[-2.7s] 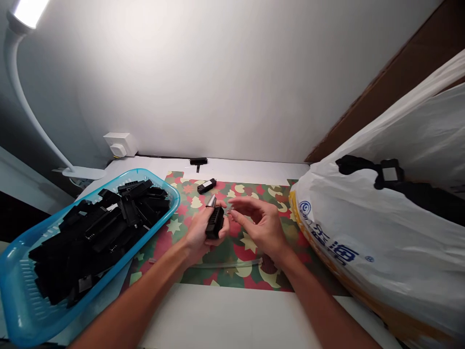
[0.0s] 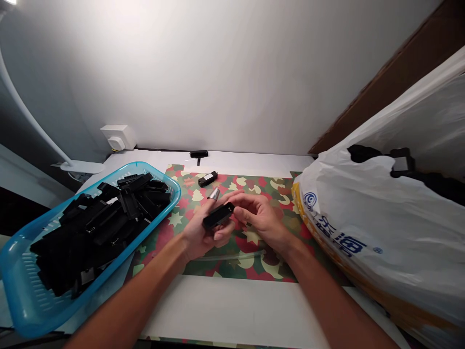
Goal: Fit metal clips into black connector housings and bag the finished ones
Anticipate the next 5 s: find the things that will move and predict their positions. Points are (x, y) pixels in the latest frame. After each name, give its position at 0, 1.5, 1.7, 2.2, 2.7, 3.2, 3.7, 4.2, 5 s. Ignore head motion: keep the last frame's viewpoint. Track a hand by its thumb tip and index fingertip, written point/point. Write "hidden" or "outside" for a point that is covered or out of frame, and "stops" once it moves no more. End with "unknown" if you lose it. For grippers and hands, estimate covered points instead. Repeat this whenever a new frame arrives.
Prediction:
black connector housing: (218, 216) (227, 206) (228, 208) (233, 215) (224, 212) (223, 205) stops
left hand: (224, 190)/(248, 202) (238, 200)/(228, 210) (242, 204)/(228, 211) (250, 213)/(228, 217) (242, 218)/(223, 213) (238, 204)/(219, 207) (234, 217)/(217, 208) (233, 220)/(218, 209) (239, 206)/(220, 208)
right hand: (230, 207)/(223, 207) (237, 203)/(232, 199) (241, 197)/(237, 202) (242, 204)/(238, 201) (232, 208)/(233, 209) (242, 193)/(238, 207) (234, 203)/(236, 213) (237, 205)/(238, 214) (238, 201)/(239, 210)

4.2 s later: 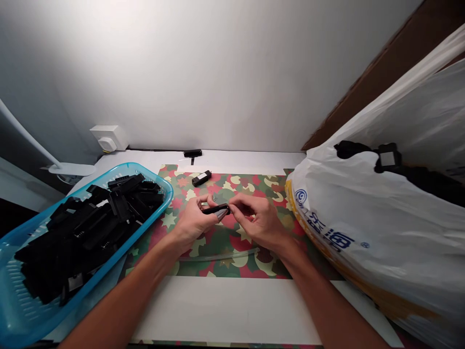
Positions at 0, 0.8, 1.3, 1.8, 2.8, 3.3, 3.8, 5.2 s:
black connector housing: (215, 208) (216, 206) (219, 200) (219, 201) (210, 188) (211, 190) (207, 192) (218, 210)
left hand: (226, 220)/(210, 210) (231, 206)/(212, 209) (228, 208)/(226, 197) (229, 210)/(231, 197) (208, 190)/(216, 191) (207, 187)/(207, 198) (210, 187)/(201, 200) (225, 209)/(227, 209)
right hand: (229, 205)/(230, 214) (230, 201)/(231, 210) (233, 196)/(233, 205) (229, 201)/(224, 201) (217, 210)/(211, 212) (217, 212)/(215, 219) (217, 250)/(216, 255) (230, 205)/(230, 205)

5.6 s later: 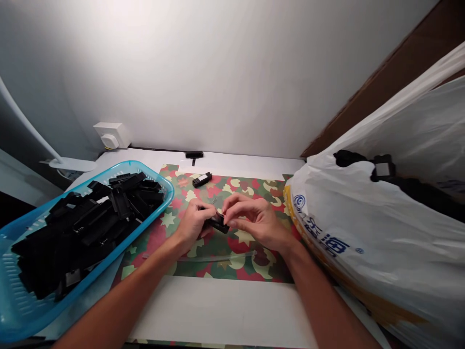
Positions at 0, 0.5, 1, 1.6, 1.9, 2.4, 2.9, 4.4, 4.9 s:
black connector housing: (217, 223) (217, 224) (218, 208) (217, 203) (219, 203) (219, 206) (218, 207) (216, 216) (214, 211)
left hand: (218, 214)/(218, 227) (218, 215)/(217, 225) (220, 208)/(227, 207) (226, 203)/(227, 202) (228, 201)/(228, 206) (233, 203)/(227, 212) (232, 205)/(224, 213) (225, 224)/(213, 219) (223, 218)/(212, 214)
right hand: (225, 223)/(226, 226) (226, 227)/(227, 231) (231, 202)/(223, 200) (229, 203)/(224, 199) (226, 207)/(223, 198) (225, 209)/(219, 198) (225, 211)/(217, 201) (224, 211)/(219, 197) (223, 207)/(214, 199)

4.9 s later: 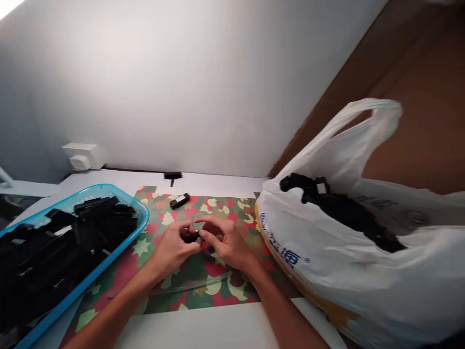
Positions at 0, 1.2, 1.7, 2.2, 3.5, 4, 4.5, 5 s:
black connector housing with white label: hidden hidden hidden (128, 217) (192, 239) (192, 241) (191, 234) (189, 232)
left hand: (201, 243)/(191, 241) (196, 223)/(186, 241) unknown
right hand: (201, 232)/(193, 224) (356, 190)/(367, 178) (75, 266)/(87, 249) (130, 228)/(134, 219) (198, 225)/(199, 221) (198, 227)/(200, 230) (197, 234)/(195, 218) (189, 249)/(176, 249)

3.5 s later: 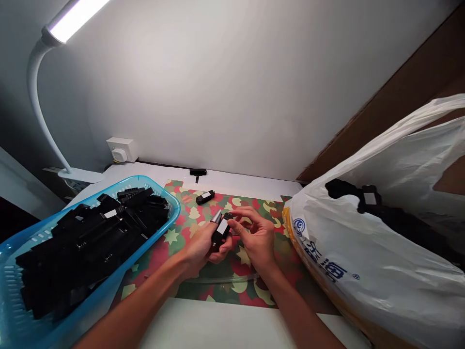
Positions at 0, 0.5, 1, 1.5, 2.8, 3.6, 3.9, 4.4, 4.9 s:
black connector housing with white label: (221, 232) (221, 233) (219, 227) (217, 225) (218, 229) (217, 225) (216, 217) (214, 227) (214, 226)
left hand: (228, 213)/(225, 241) (229, 217)/(225, 238) (223, 214)/(225, 238) (220, 208)/(219, 231) (217, 208)/(220, 226) (213, 207)/(213, 217) (212, 206)/(207, 215) (214, 209)/(216, 221) (211, 207)/(216, 225)
right hand: (227, 219)/(228, 215) (227, 221)/(229, 223) (226, 227)/(226, 211) (218, 240)/(207, 238) (216, 236)/(215, 212) (227, 220)/(223, 213) (222, 224)/(221, 213) (209, 246)/(217, 249) (210, 249)/(210, 251)

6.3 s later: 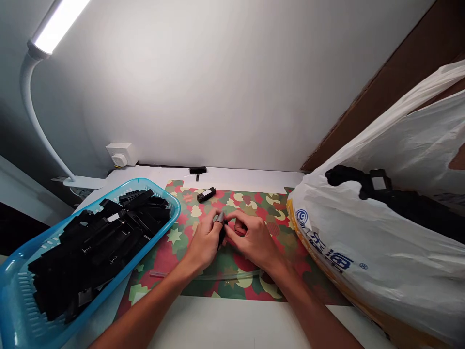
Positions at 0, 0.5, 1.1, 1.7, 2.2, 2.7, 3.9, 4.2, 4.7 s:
black connector housing with white label: (222, 232) (217, 226) (206, 222) (208, 224) (208, 216) (220, 220) (223, 225) (225, 228) (221, 230)
small metal clip: (226, 222) (228, 217) (213, 235) (214, 234) hidden hidden hidden hidden hidden
left hand: (226, 215)/(225, 225) (217, 207)/(219, 221) (200, 207)/(205, 213) (205, 209)/(208, 216) unknown
right hand: (227, 225)/(223, 224) (227, 219)/(225, 222) (212, 231)/(214, 242) (211, 231)/(223, 245) (213, 223)/(213, 225) (228, 224)/(225, 217) (234, 218)/(232, 223) (233, 217)/(243, 237) (228, 224)/(244, 241)

